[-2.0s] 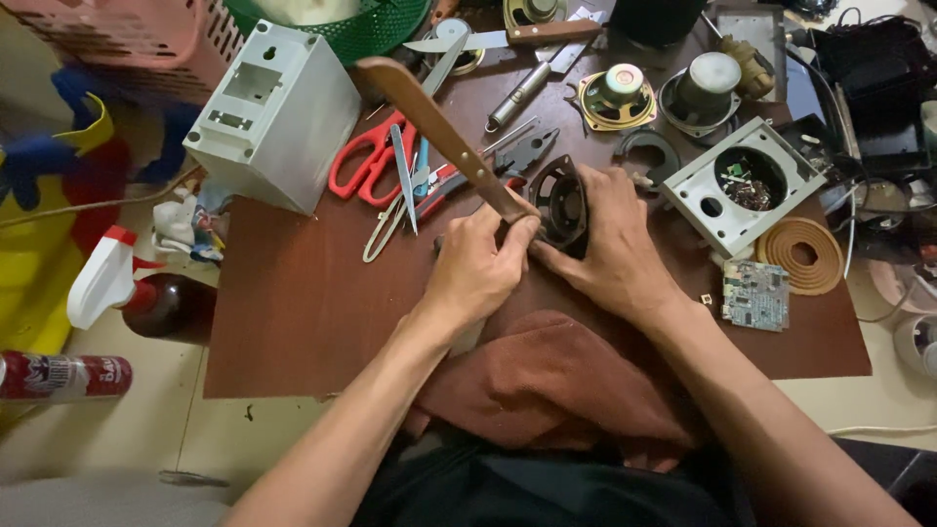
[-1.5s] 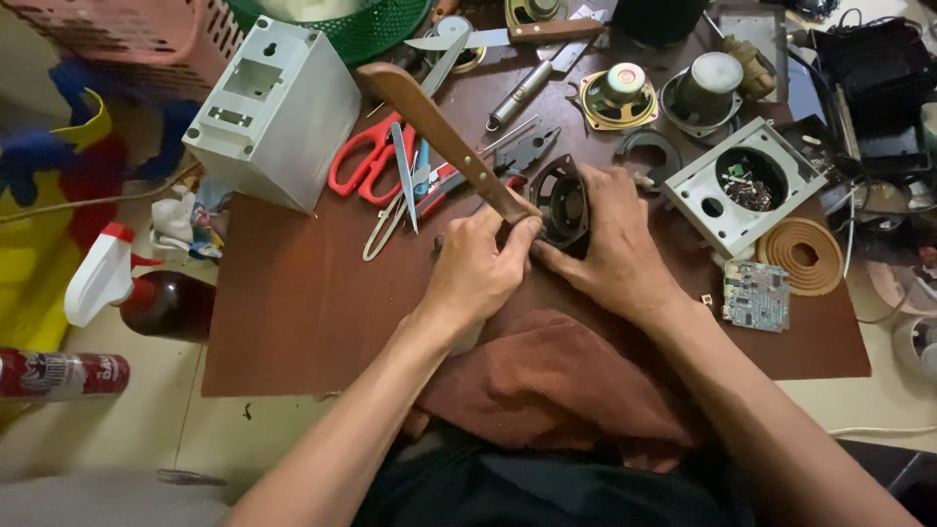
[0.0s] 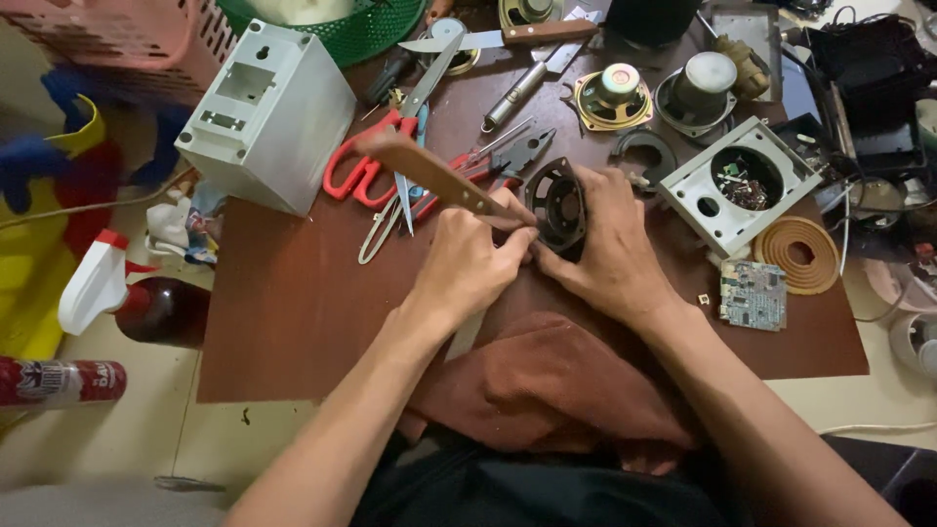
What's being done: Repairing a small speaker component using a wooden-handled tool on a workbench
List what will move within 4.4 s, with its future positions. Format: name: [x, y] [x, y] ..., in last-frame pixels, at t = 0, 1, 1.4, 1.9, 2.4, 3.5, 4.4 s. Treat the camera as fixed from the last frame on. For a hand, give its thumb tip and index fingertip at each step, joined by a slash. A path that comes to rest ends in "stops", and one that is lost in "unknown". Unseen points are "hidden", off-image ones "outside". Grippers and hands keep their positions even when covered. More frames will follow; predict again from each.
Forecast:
wooden-handled knife: [451, 187] [554, 340] [490, 306] [436, 238] [451, 238] stops
left hand: [530, 230]/[533, 220] [524, 274]/[540, 266] [532, 255]/[535, 250] [525, 239]/[527, 231] [524, 244]/[527, 238] stops

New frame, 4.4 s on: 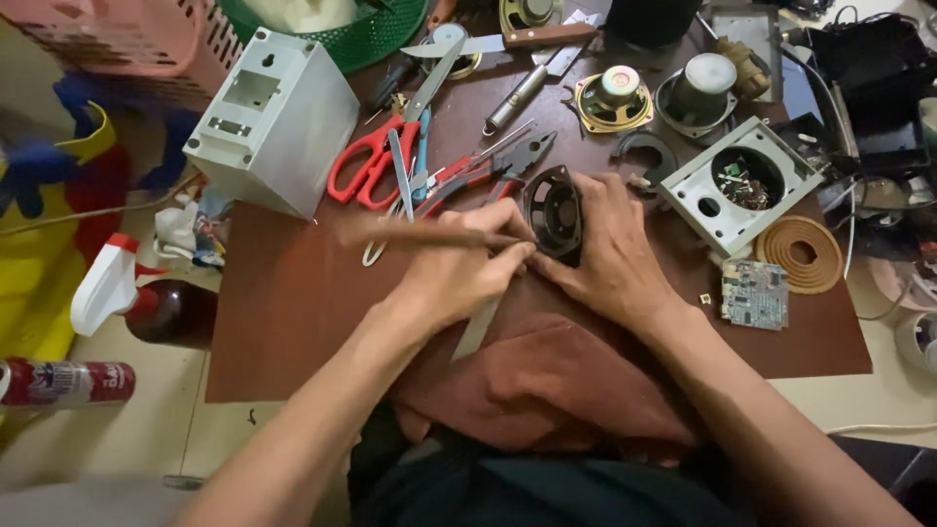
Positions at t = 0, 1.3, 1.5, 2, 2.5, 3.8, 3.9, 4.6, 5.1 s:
wooden-handled knife: [445, 236] [492, 293] [493, 301] [505, 309] [526, 309] [530, 281] [529, 288] [524, 335] [526, 216]
left hand: [525, 247]/[530, 242] [500, 261]/[526, 236] [500, 255]/[529, 237] [502, 266]/[532, 240] [515, 267]/[531, 244] [513, 252]/[527, 240] [522, 244]/[526, 236] [495, 235]/[535, 230] [506, 239]/[518, 203]

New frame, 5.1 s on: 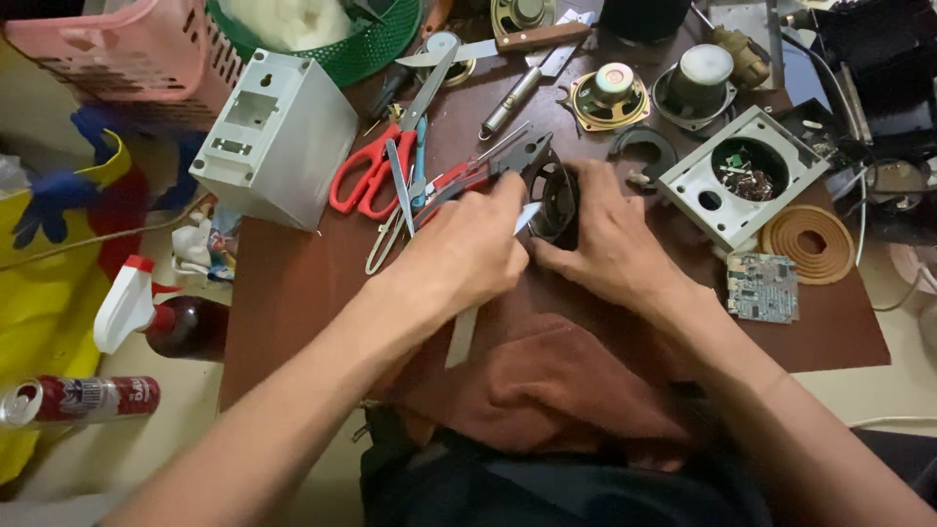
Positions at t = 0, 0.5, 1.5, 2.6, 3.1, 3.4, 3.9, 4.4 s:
wooden-handled knife: [523, 220] [404, 189] [406, 206] [398, 219] stops
left hand: [504, 243]/[514, 207] [505, 222]/[503, 220] [515, 218]/[515, 227] [505, 225]/[507, 236] [503, 220]/[505, 234] [513, 230]/[508, 247] [512, 227]/[511, 237] [510, 227]/[510, 238]

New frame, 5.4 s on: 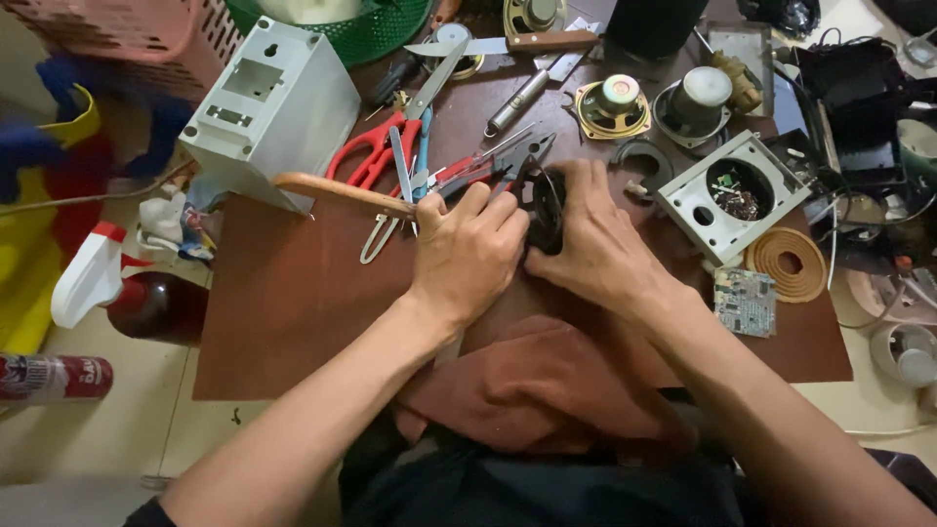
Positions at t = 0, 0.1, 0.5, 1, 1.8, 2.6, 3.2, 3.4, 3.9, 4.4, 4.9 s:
wooden-handled knife: [400, 206] [400, 205] [393, 214] [399, 218] [409, 242] [435, 232] [437, 227] [437, 229] [438, 226] stops
small black speaker frame: [543, 208] [543, 209] [545, 204] [550, 208] [588, 208] [581, 214] stops
left hand: [514, 224]/[511, 233] [516, 224]/[513, 232] [519, 223]/[506, 229] [509, 219]/[513, 218] [523, 232]/[516, 231] [543, 234]/[543, 238] [544, 240]/[548, 245] [543, 235]/[547, 240] stops
right hand: [529, 255]/[553, 177] [530, 251]/[551, 177] [527, 245]/[555, 170] [532, 250]/[556, 161] [572, 247]/[606, 169] [564, 257]/[596, 176] [565, 260]/[594, 166] stops

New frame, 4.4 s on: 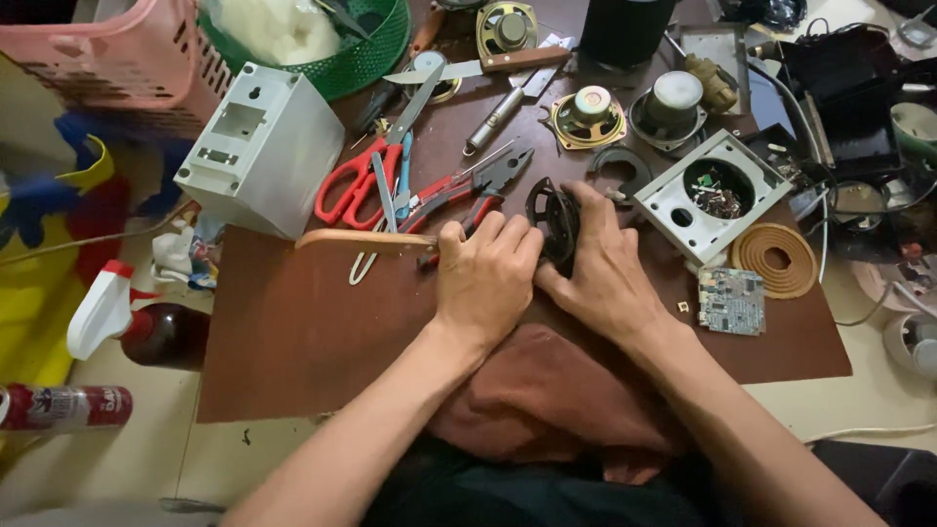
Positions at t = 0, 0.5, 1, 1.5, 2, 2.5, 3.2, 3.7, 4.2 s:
wooden-handled knife: [422, 243] [421, 242] [420, 239] [417, 239] [416, 242] [399, 252] [411, 246] stops
left hand: [523, 251]/[529, 252] [519, 249]/[525, 248] [520, 251]/[525, 248] [522, 250]/[523, 249] [519, 259]/[521, 259] [504, 254]/[506, 252] [515, 249]/[519, 252] [514, 252]/[518, 262] [515, 247]/[519, 250]
right hand: [543, 271]/[566, 183] [541, 270]/[560, 181] [541, 271]/[560, 183] [538, 268]/[561, 181] [539, 267]/[557, 181] [527, 270]/[552, 179] [536, 272]/[545, 177] [538, 275]/[548, 183] [535, 275]/[547, 185]

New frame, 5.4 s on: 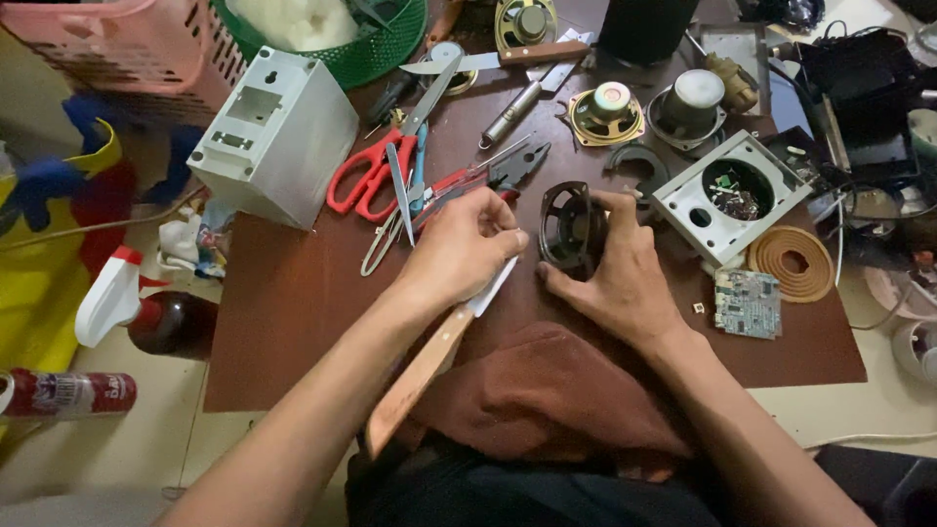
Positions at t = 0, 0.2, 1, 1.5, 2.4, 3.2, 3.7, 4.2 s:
wooden-handled knife: [452, 328] [475, 330] [540, 235] [424, 228] stops
left hand: [522, 242]/[513, 229] [522, 243]/[532, 231] [545, 236]/[548, 222] [526, 250]/[536, 244] [528, 254]/[536, 259] [523, 253]/[533, 255] [527, 259]/[532, 270] [527, 259]/[532, 269]
right hand: [546, 267]/[590, 199] [542, 265]/[590, 192] [546, 266]/[575, 176] [549, 270]/[578, 183] stops

